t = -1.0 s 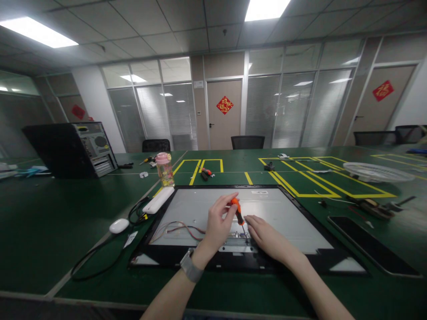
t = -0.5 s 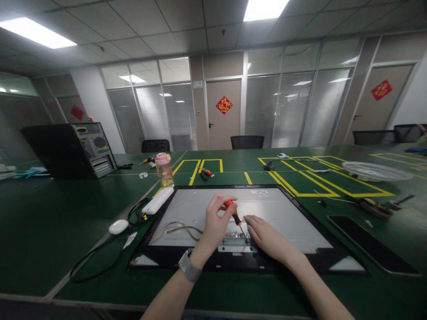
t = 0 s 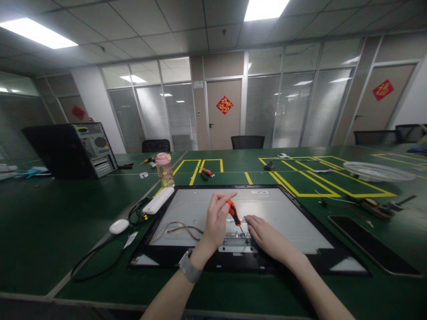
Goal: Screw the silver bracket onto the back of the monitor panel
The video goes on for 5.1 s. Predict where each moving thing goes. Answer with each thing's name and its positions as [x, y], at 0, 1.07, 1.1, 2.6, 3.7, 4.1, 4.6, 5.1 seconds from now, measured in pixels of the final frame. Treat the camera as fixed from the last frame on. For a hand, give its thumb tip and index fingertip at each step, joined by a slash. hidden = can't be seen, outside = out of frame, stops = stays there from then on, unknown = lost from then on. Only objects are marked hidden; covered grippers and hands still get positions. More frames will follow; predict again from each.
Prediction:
left hand: [228, 202]/[237, 196] [233, 203]/[236, 196] [233, 203]/[236, 196] [235, 208]/[238, 197] [233, 208]/[236, 195] [237, 208]/[236, 198] [233, 206]/[235, 196] [233, 209]/[238, 196]

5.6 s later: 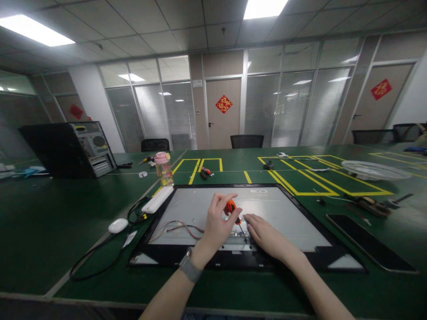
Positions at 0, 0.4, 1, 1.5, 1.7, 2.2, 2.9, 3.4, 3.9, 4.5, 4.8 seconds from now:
orange and black screwdriver: [236, 214] [236, 215] [238, 215] [238, 214] [239, 214] [238, 214] [237, 214] [236, 214] [210, 193] [201, 202] [197, 206]
left hand: [235, 208]/[237, 195] [235, 207]/[237, 196] [234, 209]/[237, 193] [237, 210]/[239, 195] [236, 209]/[238, 194] [238, 210]/[239, 194] [237, 210]/[238, 196] [238, 208]/[235, 195] [211, 195]/[205, 194] [191, 215]/[190, 210] [216, 239]/[219, 210]

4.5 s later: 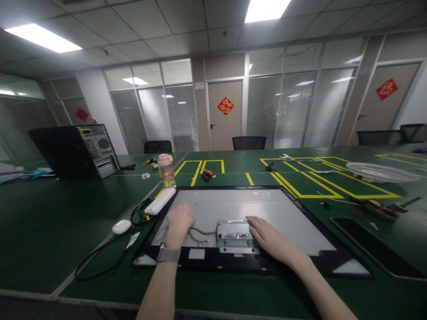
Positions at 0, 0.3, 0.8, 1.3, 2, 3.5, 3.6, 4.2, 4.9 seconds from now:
orange and black screwdriver: [203, 203] [200, 207] [192, 215] stops
left hand: [193, 217]/[192, 212] [218, 241]/[221, 212] [221, 245]/[228, 221] [221, 243]/[228, 223] [219, 236]/[226, 220] [222, 246]/[231, 216] [221, 246]/[231, 218] [224, 245]/[230, 222] [226, 245]/[238, 228]
right hand: [249, 227]/[245, 218] [252, 233]/[248, 219] [256, 243]/[248, 220] [257, 242]/[249, 221] [255, 234]/[248, 215] [258, 242]/[248, 215] [258, 242]/[248, 217] [257, 244]/[246, 220] [252, 242]/[240, 223]

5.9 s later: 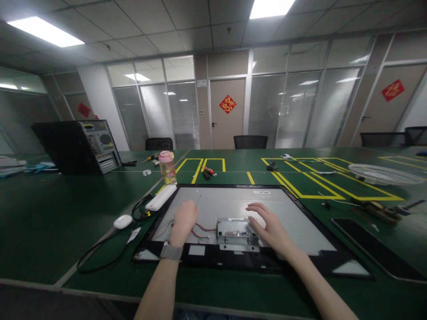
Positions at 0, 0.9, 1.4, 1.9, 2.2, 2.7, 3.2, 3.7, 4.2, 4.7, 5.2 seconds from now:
orange and black screwdriver: hidden [275, 206] [264, 211] [261, 210] [261, 211] [264, 214] [261, 213] stops
left hand: [197, 209]/[198, 209] [217, 203]/[221, 204] [213, 217]/[219, 218] [213, 218]/[219, 219] [212, 219]/[219, 219] [214, 219]/[222, 220] [221, 236]/[224, 216] [221, 239]/[224, 216] [220, 244]/[224, 217] stops
right hand: [252, 217]/[245, 211] [282, 197]/[285, 188] [263, 205]/[267, 194] [257, 207]/[262, 195] [258, 204]/[255, 195] [266, 201]/[260, 201] [259, 197]/[257, 198] [261, 201]/[257, 194] stops

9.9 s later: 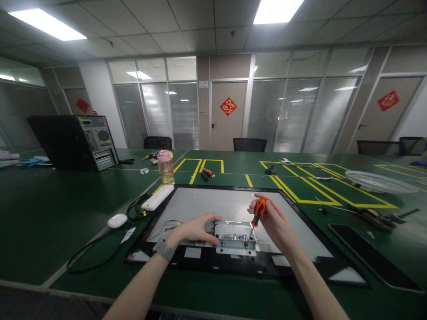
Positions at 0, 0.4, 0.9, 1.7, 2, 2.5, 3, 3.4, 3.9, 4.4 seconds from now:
right hand: [267, 200]/[256, 196] [263, 204]/[260, 199] [265, 205]/[262, 202] [268, 200]/[261, 202] [268, 202]/[260, 199] [266, 202]/[256, 194] [260, 205]/[258, 198] [264, 204]/[265, 201] [266, 203]/[261, 200] [262, 203]/[258, 196]

